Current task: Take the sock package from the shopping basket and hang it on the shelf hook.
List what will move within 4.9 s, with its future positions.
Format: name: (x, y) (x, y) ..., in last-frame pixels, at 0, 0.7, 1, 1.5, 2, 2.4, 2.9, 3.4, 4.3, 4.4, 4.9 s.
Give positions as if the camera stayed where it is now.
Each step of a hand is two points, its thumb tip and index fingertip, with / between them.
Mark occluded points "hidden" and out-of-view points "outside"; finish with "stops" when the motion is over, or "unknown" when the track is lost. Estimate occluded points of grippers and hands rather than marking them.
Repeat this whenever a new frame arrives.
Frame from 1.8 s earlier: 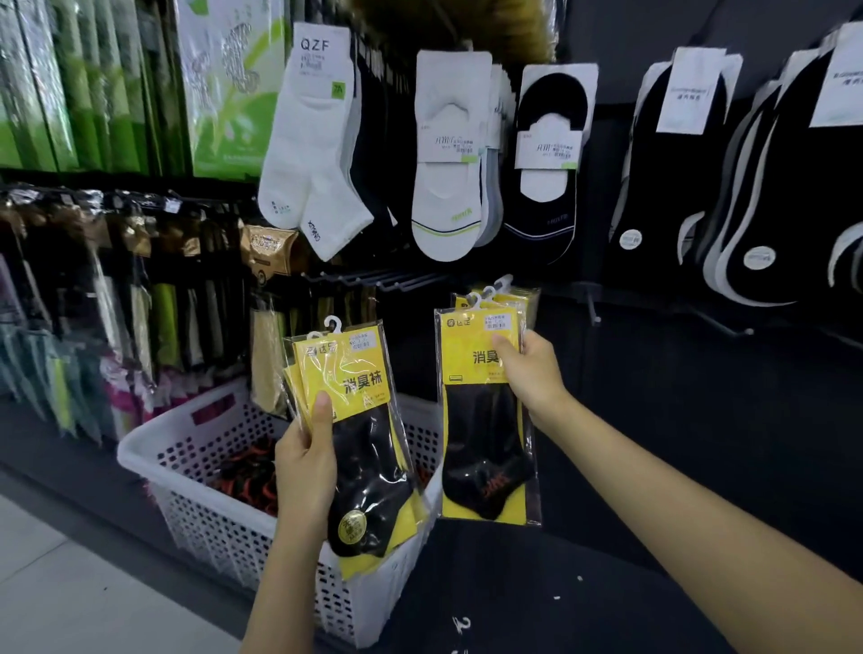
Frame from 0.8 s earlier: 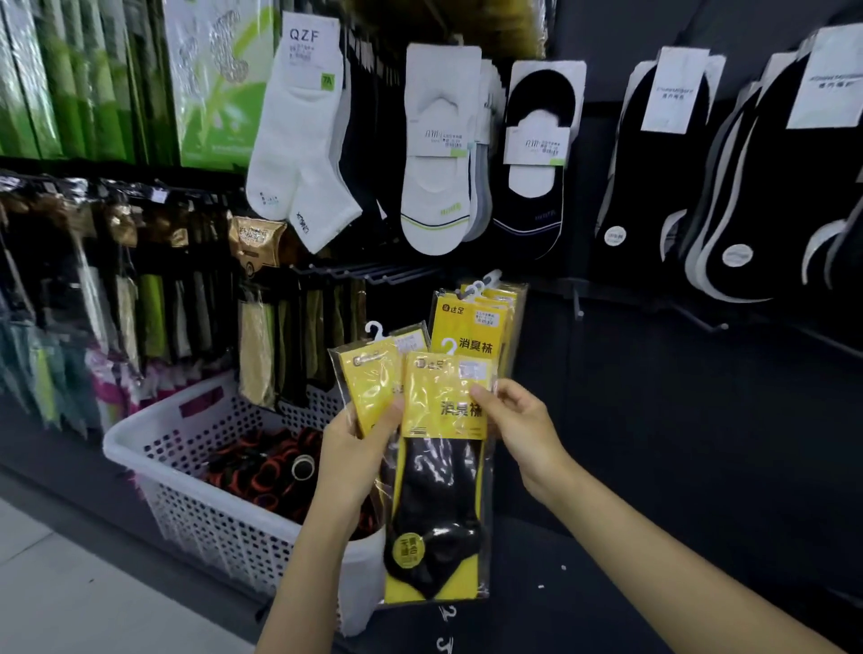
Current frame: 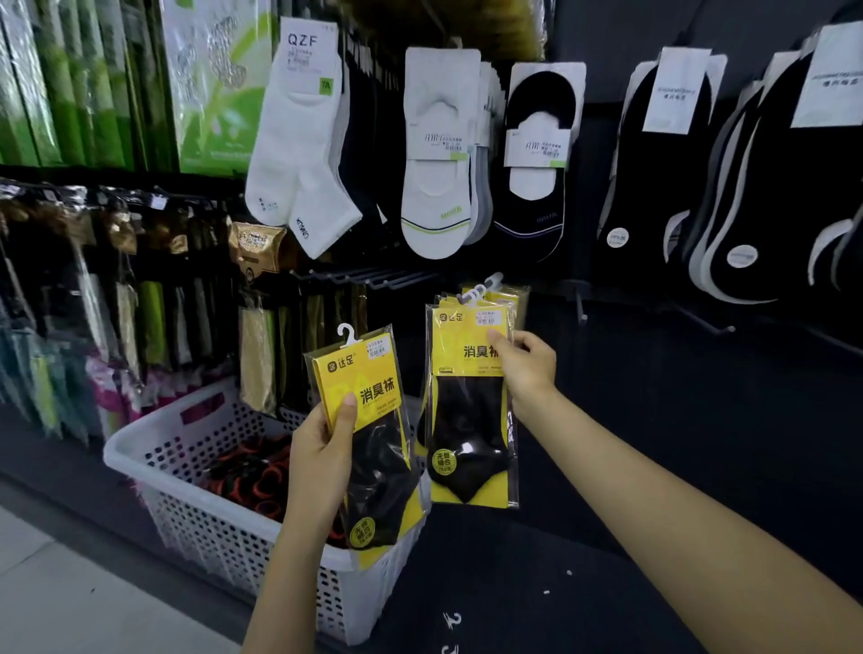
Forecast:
black sock package: (471, 405) (471, 346) hidden hidden hidden hidden hidden hidden hidden hidden hidden
black sock package: (371, 445) (427, 465) (473, 423) (468, 410) (467, 405) (467, 405) (467, 405) (467, 405) hidden hidden hidden
gray sock package with logo: hidden hidden hidden hidden outside outside outside outside (440, 456) (440, 458) (475, 424)
black sock package with red logo: hidden hidden hidden hidden hidden hidden hidden hidden hidden (364, 442) (332, 448)
left hand: (351, 393)/(369, 392) (408, 405)/(421, 393) (429, 411)/(428, 381) (436, 431)/(422, 403) outside/(480, 643) outside outside (549, 608)/(524, 556) (424, 417)/(420, 399) (424, 423)/(413, 406) (315, 389)/(302, 444)
right hand: (489, 330)/(494, 335) (444, 409)/(438, 404) (492, 374)/(489, 373) (487, 371)/(491, 376) outside outside outside outside (461, 394)/(465, 394) (454, 390)/(455, 394) (494, 367)/(485, 371)

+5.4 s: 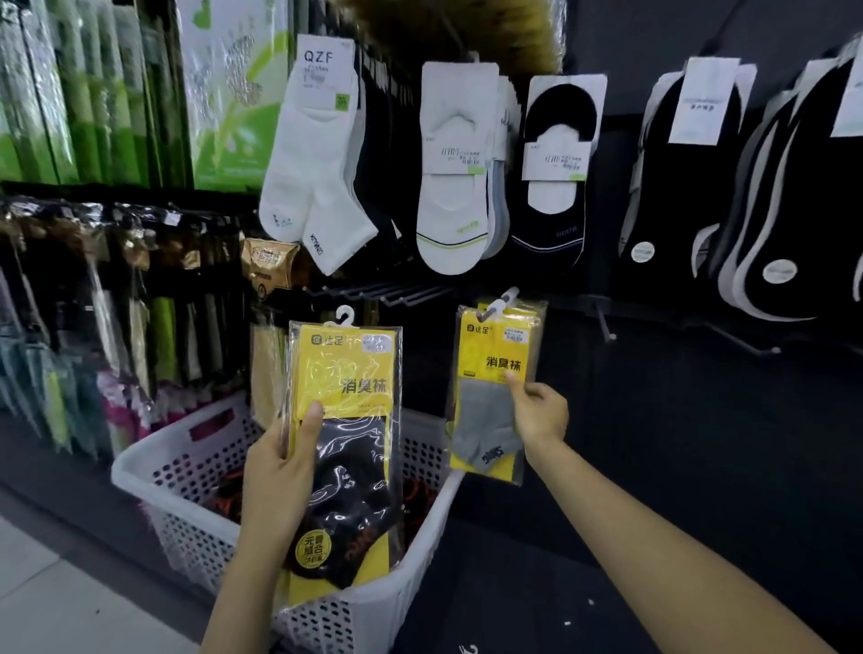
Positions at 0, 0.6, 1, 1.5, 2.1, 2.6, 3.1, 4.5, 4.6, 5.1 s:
gray sock package with logo: (491, 394) (501, 366) hidden hidden hidden hidden hidden hidden hidden hidden
black sock package with red logo: (344, 458) (421, 486) (495, 459) (487, 417) (513, 352) (513, 352) hidden hidden hidden hidden
black sock package with red logo: hidden hidden (375, 465) (363, 464) (425, 487) (498, 475) (495, 431) (494, 346) (494, 346) hidden
black sock package with red logo: hidden hidden hidden hidden (374, 402) (391, 462) (349, 458) (440, 513) (441, 506) (487, 445)
left hand: (317, 407)/(315, 452) (405, 425)/(405, 430) (348, 411)/(331, 464) (331, 408)/(321, 457) (402, 420)/(413, 434) (365, 409)/(374, 440) (313, 408)/(327, 446) (436, 440)/(466, 426) (432, 433)/(465, 422) (447, 421)/(442, 387)
right hand: (509, 369)/(509, 396) (450, 417)/(455, 431) (515, 395)/(514, 421) (507, 371)/(506, 382) (471, 415)/(464, 430) (523, 401)/(517, 404) (512, 362)/(510, 369) (496, 369)/(490, 365) (503, 364)/(495, 353) (498, 355)/(496, 347)

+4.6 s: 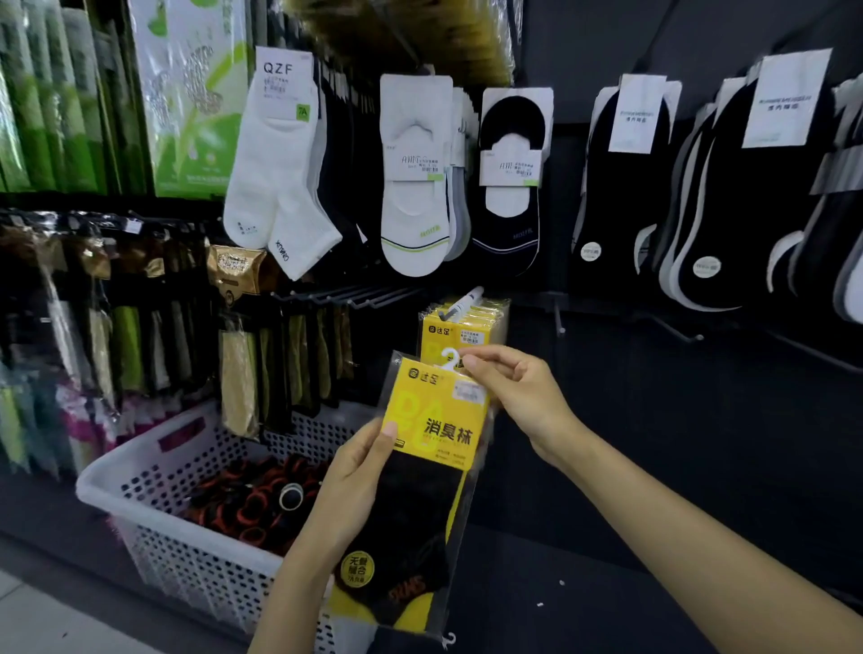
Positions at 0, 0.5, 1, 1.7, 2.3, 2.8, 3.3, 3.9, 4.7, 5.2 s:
black sock package with red logo: (411, 496) (455, 437) (452, 397) (446, 444) (446, 444) (446, 444) (446, 444) (446, 444) hidden hidden
white sock package with green logo: hidden hidden hidden outside outside outside outside (461, 500) (451, 429) (454, 401)
black sock package: hidden hidden hidden hidden hidden hidden hidden (407, 437) (323, 476) (350, 484)
left hand: (399, 427)/(429, 414) (413, 414)/(409, 383) (446, 376)/(423, 358) outside outside outside (548, 616)/(524, 563) (450, 448)/(441, 422) (295, 407)/(306, 411) (320, 409)/(321, 436)
right hand: (463, 359)/(456, 350) (461, 351)/(458, 343) (480, 372)/(478, 383) outside outside outside (585, 641)/(578, 637) (493, 420)/(493, 412) (467, 354)/(468, 364) (491, 390)/(506, 392)

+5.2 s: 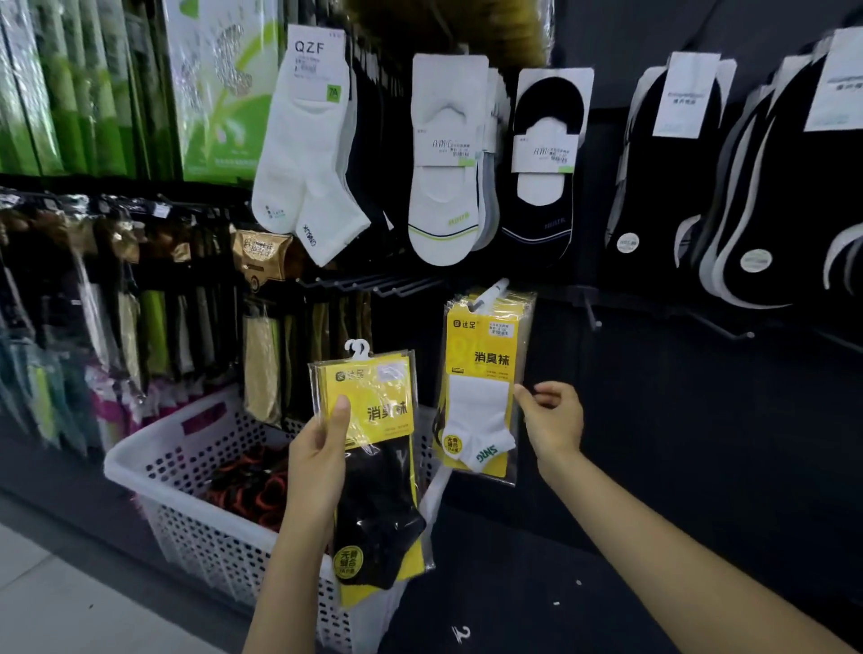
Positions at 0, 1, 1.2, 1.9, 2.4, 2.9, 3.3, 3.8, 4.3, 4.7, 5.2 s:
white sock package with green logo: (480, 394) (441, 420) (441, 420) hidden hidden hidden hidden hidden hidden hidden hidden
black sock package: (375, 475) (490, 416) (481, 415) (479, 337) hidden hidden hidden hidden hidden hidden hidden
dark gray sock package: hidden (365, 458) (370, 459) (450, 467) (477, 425) (467, 415) stops
left hand: (345, 398)/(346, 424) (336, 387)/(347, 395) (345, 390)/(355, 390) (416, 399)/(440, 394) (437, 415)/(430, 385) (433, 454)/(413, 428) outside outside outside outside outside
right hand: (517, 384)/(533, 387) (502, 333)/(503, 336) (498, 340)/(503, 349) (476, 401)/(465, 394) (497, 350)/(496, 370) (503, 448)/(513, 445) outside outside outside outside outside

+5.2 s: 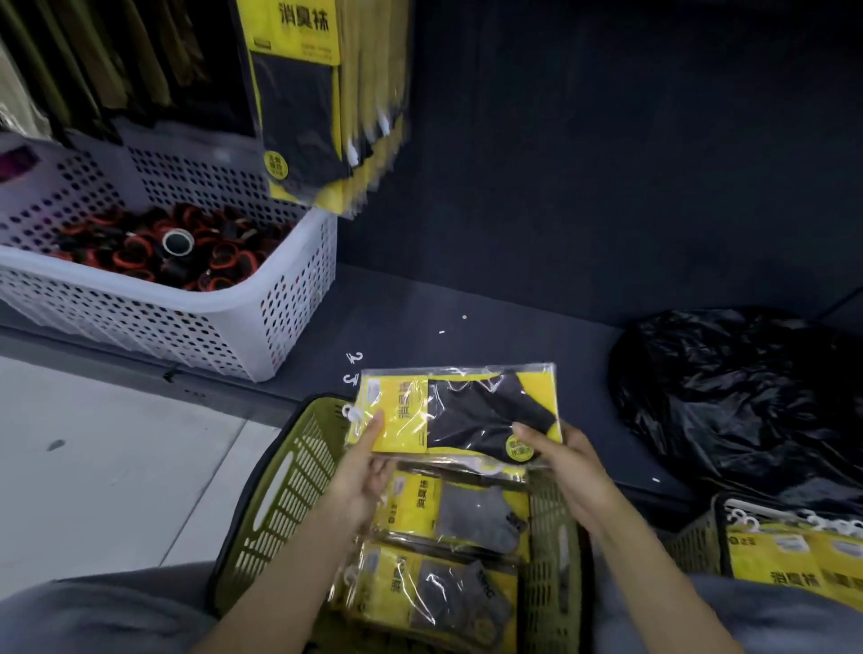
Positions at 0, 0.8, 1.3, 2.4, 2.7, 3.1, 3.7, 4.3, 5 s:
black sock package: (458, 414) (426, 215) (381, 182) outside outside outside hidden hidden hidden
gray sock package with logo: hidden hidden (283, 178) (287, 179) (301, 223) (440, 147) (439, 97) (434, 18) hidden
plain gray sock package: hidden hidden hidden hidden (216, 93) (273, 210) (286, 224) (307, 251) (446, 117)
white sock package with green logo: hidden (420, 33) (328, 9) (266, 19) (267, 33) (243, 25) (265, 42) (272, 68) (262, 188)
left hand: (388, 416)/(394, 424) (403, 144)/(398, 102) (292, 64)/(320, 45) (233, 62)/(272, 76) (264, 78)/(270, 65) (207, 65)/(241, 60) (225, 81)/(259, 72) (281, 104)/(284, 95) (177, 68)/(214, 88)
right hand: (511, 428)/(510, 413) (460, 142)/(484, 106) (415, 85)/(415, 86) (412, 82)/(400, 80) (349, 102)/(346, 91) (512, 5)/(499, 11) (498, 32)/(503, 51) (355, 128)/(352, 126) outside

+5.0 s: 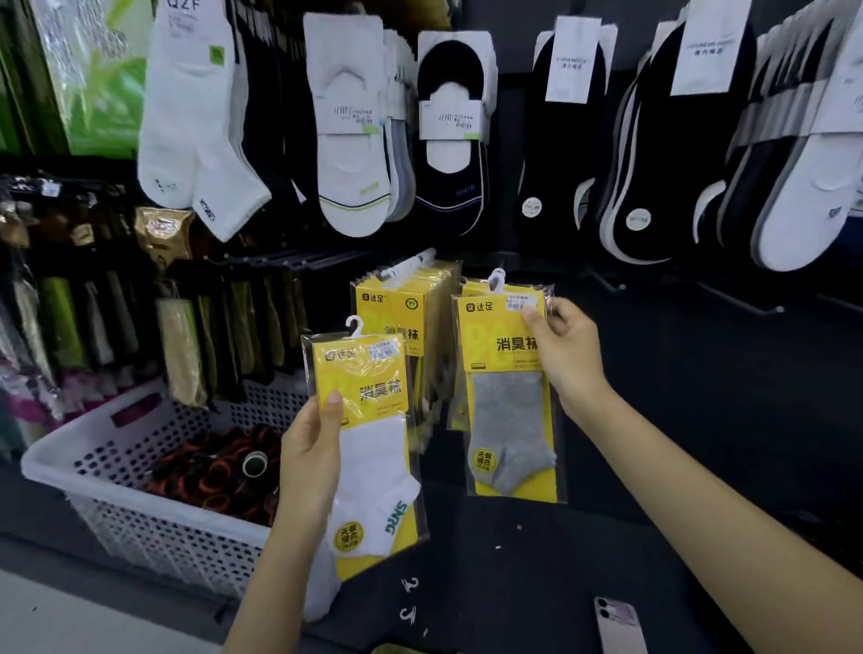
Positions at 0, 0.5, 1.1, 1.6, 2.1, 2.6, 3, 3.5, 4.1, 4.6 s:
plain gray sock package: (508, 398) (491, 359) (491, 359) hidden hidden hidden hidden hidden hidden hidden
white sock package with green logo: (369, 452) (382, 456) (473, 448) (490, 403) (486, 373) stops
gray sock package with logo: hidden hidden hidden hidden hidden outside outside outside outside (557, 573)
left hand: (337, 392)/(358, 401) (354, 394)/(372, 413) (427, 417)/(431, 387) (445, 428)/(445, 398) (451, 451)/(445, 427) outside outside outside outside (516, 530)/(512, 497)
right hand: (528, 304)/(521, 306) (532, 353)/(547, 356) (507, 387)/(500, 384) (511, 341)/(506, 349) (545, 445)/(540, 446) outside outside outside outside (563, 523)/(568, 505)

